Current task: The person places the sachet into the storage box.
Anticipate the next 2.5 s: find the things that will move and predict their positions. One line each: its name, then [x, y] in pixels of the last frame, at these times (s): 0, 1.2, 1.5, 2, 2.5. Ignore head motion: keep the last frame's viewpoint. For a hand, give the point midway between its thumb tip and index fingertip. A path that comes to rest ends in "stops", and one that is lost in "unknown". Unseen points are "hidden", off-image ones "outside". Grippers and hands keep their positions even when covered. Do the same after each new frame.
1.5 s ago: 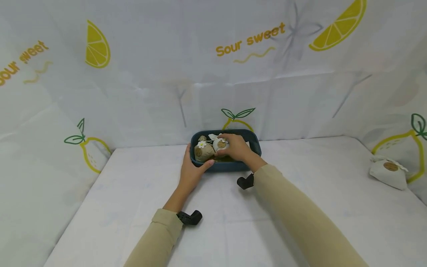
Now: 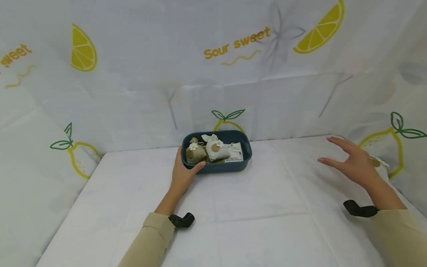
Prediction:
white cloth sachet with brown label: [380, 167] [370, 167] [371, 167] [345, 148] [282, 130]
right hand: [331, 149] [374, 164] [376, 164] [346, 148] [285, 132]

